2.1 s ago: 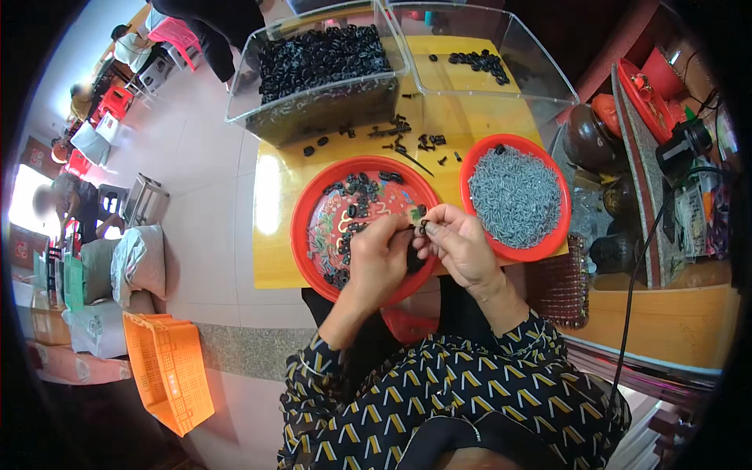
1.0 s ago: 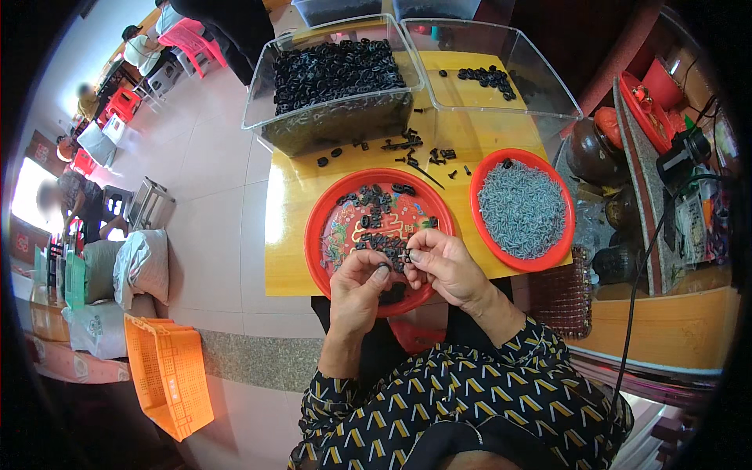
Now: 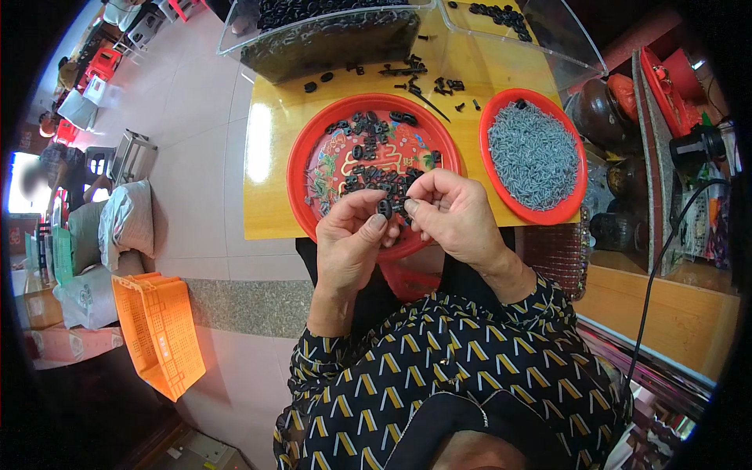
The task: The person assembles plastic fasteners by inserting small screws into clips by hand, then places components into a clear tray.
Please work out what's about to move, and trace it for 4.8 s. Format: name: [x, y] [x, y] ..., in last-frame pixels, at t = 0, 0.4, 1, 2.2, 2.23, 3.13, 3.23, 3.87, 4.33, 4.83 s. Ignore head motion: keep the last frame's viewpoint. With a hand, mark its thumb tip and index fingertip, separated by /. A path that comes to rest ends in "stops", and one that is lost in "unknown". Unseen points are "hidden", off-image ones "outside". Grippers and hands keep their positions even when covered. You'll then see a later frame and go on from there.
black oval clip housing: [384, 209] [388, 208] [397, 214] [425, 148] [446, 108] hidden hidden hidden hidden hidden
small black clip insert: hidden hidden hidden hidden hidden hidden hidden [407, 181] [395, 190] [378, 207]
thin metal pin: hidden hidden hidden hidden hidden hidden hidden hidden [339, 185] [363, 204]
left hand: [383, 216]/[383, 192] [389, 217]/[384, 194] [393, 223]/[392, 202] [379, 226]/[366, 191] [374, 226]/[361, 193] [304, 191]/[303, 179] [309, 180]/[313, 170] [330, 172]/[331, 164] [335, 186]/[335, 183] [354, 207]/[357, 201]
right hand: [409, 204]/[407, 200] [407, 204]/[409, 200] [409, 213]/[409, 208] [439, 147]/[437, 152] [463, 113]/[459, 118] [436, 159]/[438, 156] [436, 157]/[438, 155] [416, 185]/[416, 183] [401, 195]/[396, 189] [388, 202]/[374, 198]

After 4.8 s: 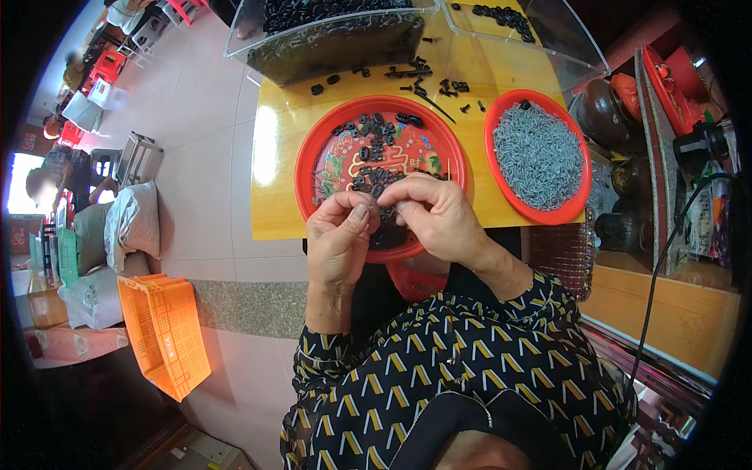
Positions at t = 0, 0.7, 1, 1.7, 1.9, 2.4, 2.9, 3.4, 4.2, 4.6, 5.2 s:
small black clip insert: [385, 208] [355, 182] [372, 180] [390, 211] [388, 213] [390, 215] [389, 217] [428, 182] [469, 175] [456, 176] [419, 195]
black oval clip housing: hidden hidden hidden hidden hidden hidden hidden hidden hidden [436, 183] [407, 203]
thin metal pin: [371, 206] [357, 204] [359, 212] [382, 212] [382, 212] [384, 215] hidden hidden hidden hidden hidden
left hand: [362, 208]/[365, 202] [353, 212]/[356, 211] [349, 214]/[351, 208] [367, 217]/[362, 201] [369, 219]/[364, 201] [373, 220]/[368, 203] [380, 221]/[377, 210] [388, 201]/[379, 176] [432, 188]/[436, 177] [436, 192]/[430, 187] [407, 207]/[405, 192]
right hand: [395, 203]/[382, 199] [366, 180]/[368, 179] [378, 182]/[373, 173] [395, 216]/[391, 205] [394, 219]/[391, 208] [394, 223]/[395, 215] [395, 222]/[396, 217] [433, 184]/[431, 179] [476, 175]/[469, 165] [466, 176]/[461, 168] [427, 192]/[417, 187]

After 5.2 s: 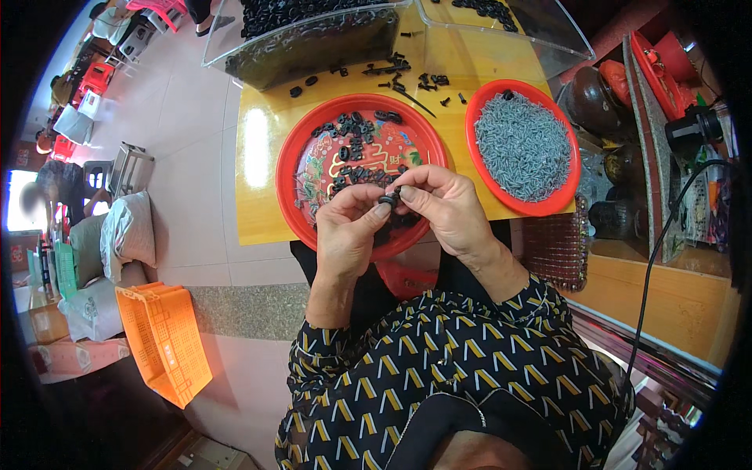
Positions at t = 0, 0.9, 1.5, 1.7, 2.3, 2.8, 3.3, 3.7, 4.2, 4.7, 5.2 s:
small black clip insert: [397, 193] [383, 199] [393, 204] [389, 212] [392, 212] [388, 215] hidden hidden hidden hidden hidden
black oval clip housing: [387, 201] [378, 205] [370, 215] [370, 217] [376, 220] [381, 219] [385, 221] [382, 217] [387, 201] hidden hidden
left hand: [386, 205]/[384, 191] [374, 209]/[369, 197] [372, 226]/[366, 203] [372, 230]/[365, 205] [383, 233]/[371, 207] [387, 232]/[377, 207] [385, 233]/[378, 209] [386, 227]/[380, 211] [384, 232]/[371, 196] [422, 298]/[424, 289] [418, 289]/[417, 283]
right hand: [405, 189]/[396, 185] [391, 197]/[384, 192] [399, 202]/[395, 195] [395, 215]/[393, 206] [396, 218]/[396, 212] [393, 218]/[391, 212] [392, 218]/[391, 214] [387, 217]/[389, 213] [398, 191]/[397, 192] [471, 115]/[458, 114] [457, 256]/[461, 253]

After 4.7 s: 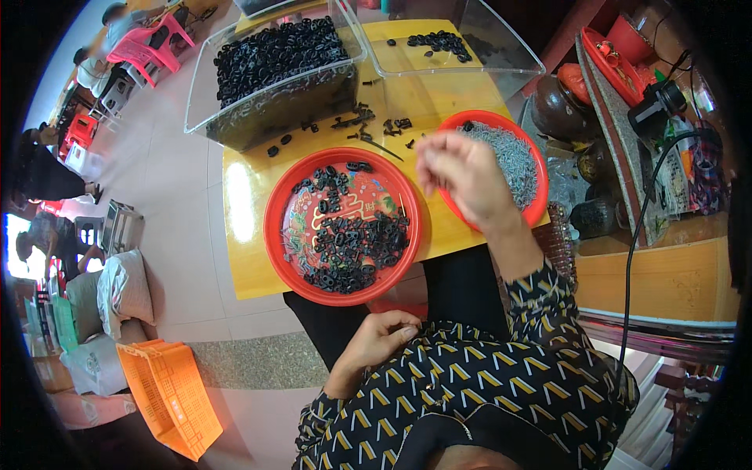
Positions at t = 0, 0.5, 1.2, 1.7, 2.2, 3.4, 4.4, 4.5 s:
left hand: [414, 330]/[416, 322] [411, 323]/[409, 317] [414, 327]/[413, 322] [416, 328]/[421, 320] [411, 326]/[411, 320] [318, 319]/[312, 312] [364, 295]/[361, 282] [365, 295]/[362, 282]
right hand: [432, 155]/[420, 156] [442, 286]/[446, 283] [443, 276]/[444, 276] [437, 313]/[436, 307] [424, 315]/[423, 310] [292, 289]/[283, 287] [416, 282]/[404, 269] [420, 283]/[408, 269]

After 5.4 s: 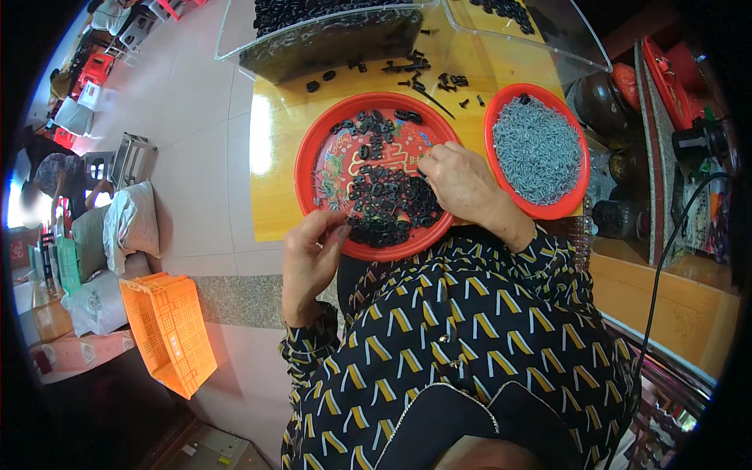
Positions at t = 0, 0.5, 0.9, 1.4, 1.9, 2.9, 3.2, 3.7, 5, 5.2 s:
small black clip insert: hidden [422, 170] [414, 172] [388, 171] [393, 178] [399, 179] [448, 143] [447, 157] [396, 178] [400, 170]
left hand: [344, 230]/[342, 221] [336, 176]/[338, 169] [340, 170]/[343, 164] [371, 176]/[374, 171] [376, 182]/[377, 175] [390, 186]/[389, 179] [357, 181]/[354, 166] [368, 193]/[373, 178] [378, 189]/[374, 174] [377, 190]/[371, 173]
right hand: [437, 176]/[430, 172] [432, 175]/[434, 164] [418, 174]/[415, 170] [393, 174]/[388, 169] [399, 181]/[396, 178] [401, 185]/[402, 184] [452, 148]/[449, 145] [453, 160]/[446, 156] [407, 176]/[399, 176] [411, 168]/[403, 164]

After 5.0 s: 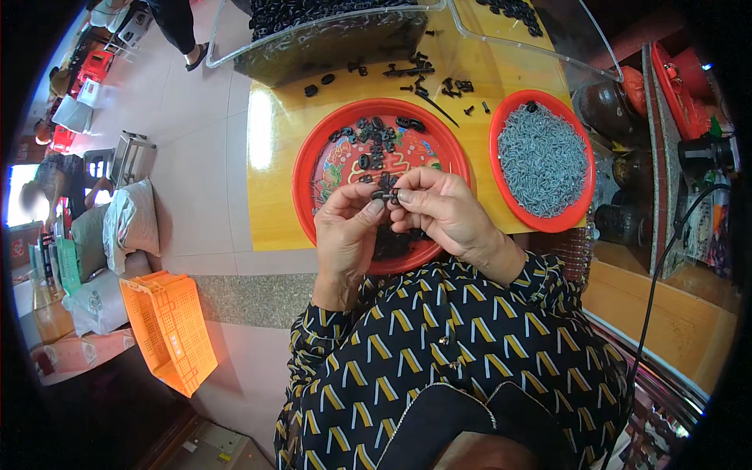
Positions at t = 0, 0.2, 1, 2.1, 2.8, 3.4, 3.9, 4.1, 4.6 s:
black oval clip housing: [380, 196] [378, 197] [372, 204] [391, 204] [395, 210] [398, 215] [393, 208] [395, 210] hidden
left hand: [377, 203]/[373, 187] [376, 205]/[370, 187] [371, 204]/[369, 192] [389, 212]/[385, 191] [389, 216]/[388, 200] [396, 222]/[394, 206] [387, 214]/[387, 193] [391, 217]/[389, 193] [343, 236]/[334, 216]
right hand: [407, 191]/[399, 190] [412, 182]/[404, 178] [405, 196]/[403, 190] [404, 203]/[406, 199] [407, 207]/[404, 204] [406, 211]/[409, 210] [407, 200]/[401, 200] [407, 208]/[402, 204] [511, 27]/[503, 25]

